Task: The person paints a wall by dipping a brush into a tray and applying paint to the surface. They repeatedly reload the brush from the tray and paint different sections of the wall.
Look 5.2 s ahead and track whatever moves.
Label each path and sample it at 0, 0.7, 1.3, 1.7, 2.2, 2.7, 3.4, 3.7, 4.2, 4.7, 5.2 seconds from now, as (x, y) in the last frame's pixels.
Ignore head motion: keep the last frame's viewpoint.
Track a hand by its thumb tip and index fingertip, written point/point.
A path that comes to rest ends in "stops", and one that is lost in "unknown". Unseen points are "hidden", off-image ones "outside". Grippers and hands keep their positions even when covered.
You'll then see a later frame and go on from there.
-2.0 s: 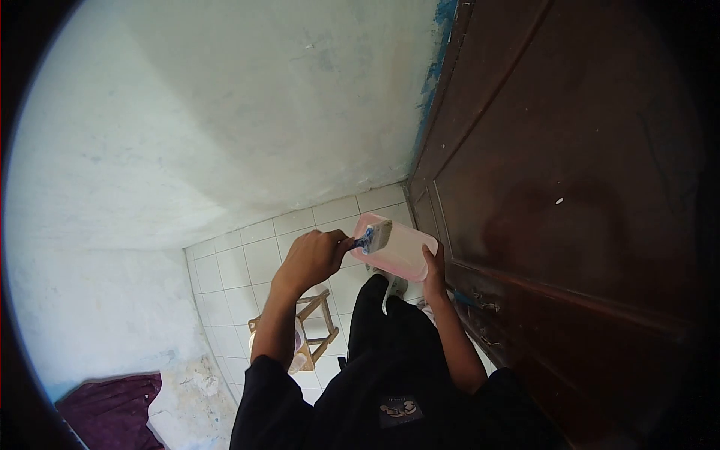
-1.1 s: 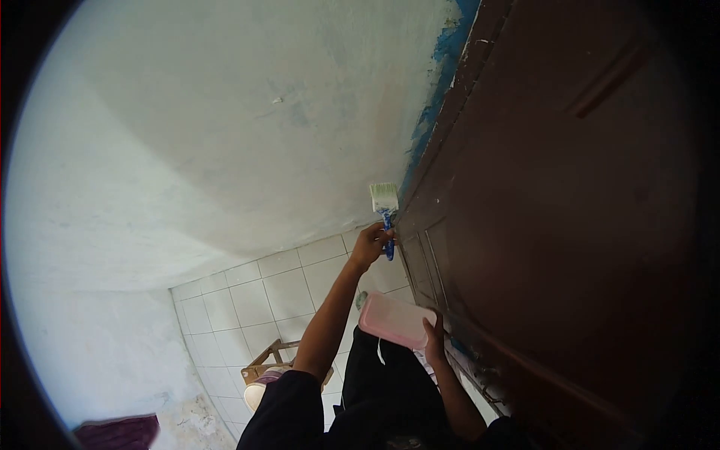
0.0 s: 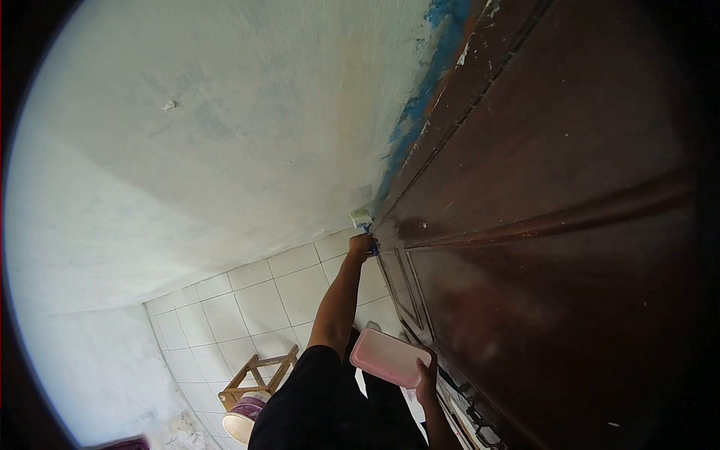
paintbrush with blue handle: (364, 227) (380, 204) (361, 225) (361, 223) (350, 233) (355, 230) (348, 223) (361, 209) (360, 234) (354, 227) (354, 223)
pink plastic paint tray: (390, 359) (387, 361) (383, 365) (378, 370) stops
left hand: (372, 232)/(374, 234) (390, 220)/(392, 216) (364, 235)/(364, 236) (370, 236)/(372, 234) (355, 237)/(359, 240) (360, 232)/(365, 235) (354, 235)/(359, 233) (367, 224)/(367, 215) (362, 240)/(364, 239) (359, 233)/(361, 232) (362, 236)/(363, 233)
right hand: (418, 360)/(422, 347) (414, 360)/(417, 348) (406, 364)/(412, 350) (402, 369)/(408, 355) (403, 371)/(408, 356) (403, 370)/(409, 355) stops

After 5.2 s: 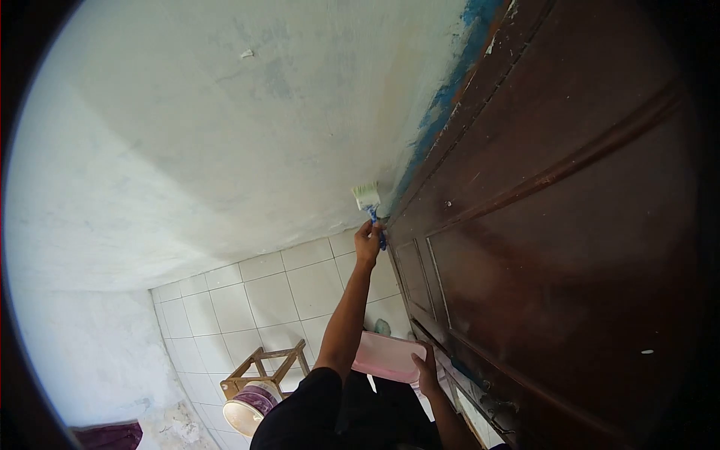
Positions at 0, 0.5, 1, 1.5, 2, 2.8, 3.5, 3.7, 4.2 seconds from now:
paintbrush with blue handle: (372, 211) (382, 179) (371, 201) (388, 74) (362, 321) (234, 405) (184, 381) (173, 379) (176, 357)
pink plastic paint tray: (387, 357) (387, 362) (393, 356) (407, 342) (399, 339) (303, 344) (239, 365) (242, 361) (248, 342)
left hand: (380, 224)/(380, 222) (394, 196)/(398, 195) (379, 206)/(386, 214) (409, 111)/(408, 113) (350, 349)/(354, 334) (233, 412)/(227, 397) (189, 391)/(185, 377) (181, 390)/(177, 375) (144, 349)/(162, 347)
right hand: (412, 356)/(416, 343) (414, 360)/(419, 344) (425, 356)/(428, 339) (441, 344)/(443, 327) (435, 343)/(436, 326) (340, 343)/(341, 325) (267, 366)/(266, 347) (270, 359)/(269, 342) (286, 333)/(283, 317)

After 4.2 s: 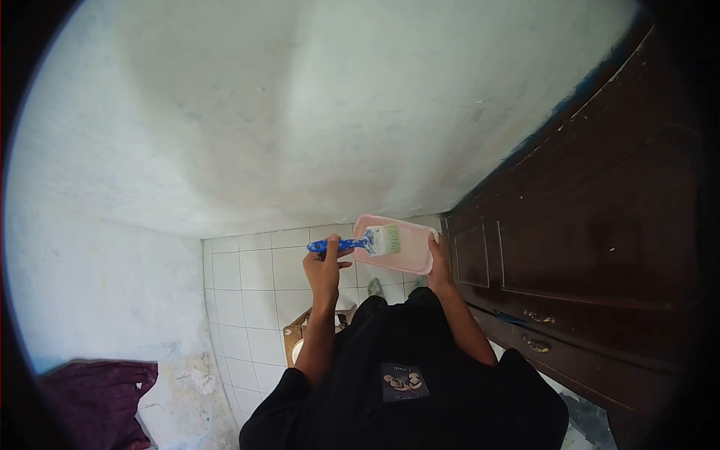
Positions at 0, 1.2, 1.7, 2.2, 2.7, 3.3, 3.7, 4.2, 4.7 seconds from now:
paintbrush with blue handle: (362, 242) (383, 231) (395, 236) (399, 238) (415, 241) (407, 183) (392, 181) (393, 186) (399, 117)
pink plastic paint tray: (396, 245) (390, 251) (399, 254) (422, 244) (447, 232) (465, 220) (467, 221) (470, 223) (472, 225)
left hand: (334, 235)/(340, 239) (396, 237)/(389, 230) (401, 240)/(394, 234) (378, 226)/(379, 231) (391, 256)/(396, 255) (406, 206)/(406, 208) (396, 196)/(397, 200) (392, 194)/(395, 199) (401, 152)/(409, 151)
right hand: (432, 235)/(423, 230) (423, 236)/(413, 230) (431, 240)/(422, 234) (461, 239)/(451, 233) (483, 228)/(474, 221) (499, 215)/(491, 210) unknown

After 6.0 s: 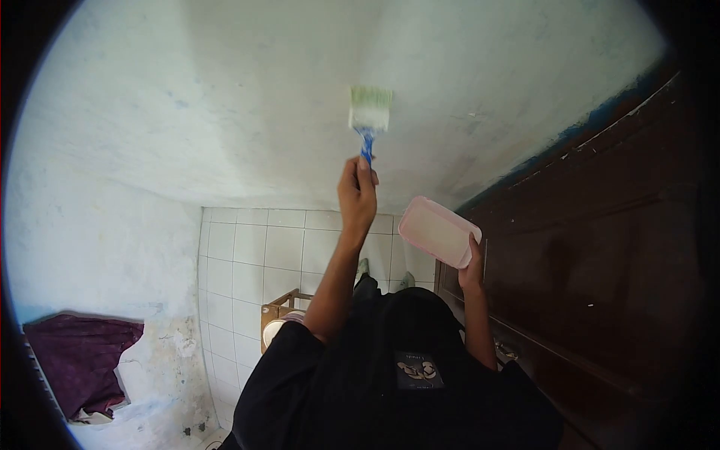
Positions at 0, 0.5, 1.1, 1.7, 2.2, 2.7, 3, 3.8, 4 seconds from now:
paintbrush with blue handle: (368, 134) (371, 194) (340, 97) (370, 209) (351, 176) (358, 210) (355, 181) (347, 190) (342, 162)
left hand: (364, 161)/(372, 160) (368, 205)/(371, 210) (333, 134)/(347, 132) (368, 214)/(370, 219) (348, 194)/(358, 194) (357, 214)/(357, 220) (352, 191)/(357, 197) (342, 196)/(345, 201) (335, 175)/(341, 189)

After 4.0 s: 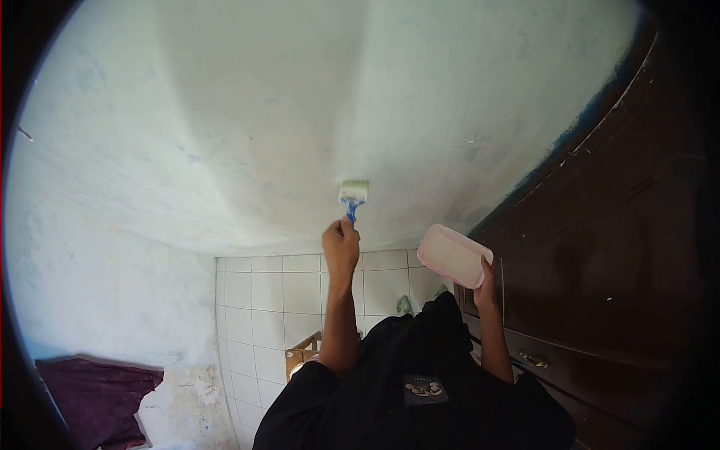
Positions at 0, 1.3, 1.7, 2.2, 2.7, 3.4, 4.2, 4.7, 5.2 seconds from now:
paintbrush with blue handle: (352, 204) (410, 203) (400, 121) (412, 223) (418, 153) (423, 187) (424, 233) (475, 248) (484, 256)
pink plastic paint tray: (454, 256) (467, 255) (475, 254) (477, 253) (473, 252) (474, 254) (469, 257) stops
left hand: (347, 217)/(354, 230) (410, 213)/(417, 217) (416, 165)/(421, 164) (415, 232)/(420, 238) (430, 189)/(439, 191) (424, 204)/(431, 209) (418, 248)/(416, 249) (467, 255)/(465, 250) (476, 252)/(473, 250)
right hand: (484, 257)/(481, 251) (496, 258)/(493, 251) (504, 257)/(501, 251) (506, 256)/(503, 250) (503, 253)/(500, 247) (502, 254)/(499, 247) (499, 257)/(495, 251) (501, 253)/(495, 247) (495, 251)/(487, 246)

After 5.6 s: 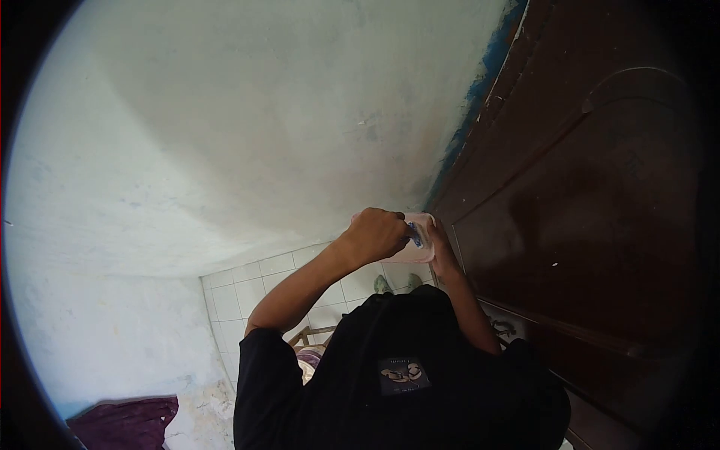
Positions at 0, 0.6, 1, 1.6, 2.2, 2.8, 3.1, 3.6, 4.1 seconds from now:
paintbrush with blue handle: (411, 232) (397, 232) (383, 218) (388, 214) (383, 162) (382, 188) (382, 140) (397, 171) (408, 137)
pink plastic paint tray: (401, 240) (395, 239) (409, 226) (421, 222) (429, 237) (424, 245) (423, 246) (422, 250) (416, 258)
left hand: (400, 239)/(408, 234) (388, 236)/(393, 231) (364, 231)/(366, 225) (373, 239)/(381, 249) (388, 184)/(390, 186) (387, 199)/(393, 201) (397, 162)/(403, 161) (407, 189)/(415, 196) (424, 164)/(432, 174)
right hand: (430, 219)/(419, 216) (426, 217)/(415, 215) (448, 215)/(438, 211) (458, 211)/(449, 205) (464, 230)/(457, 225) (459, 235)/(453, 232) (456, 236)/(450, 233) (453, 240)/(447, 237) (442, 248)/(438, 245)

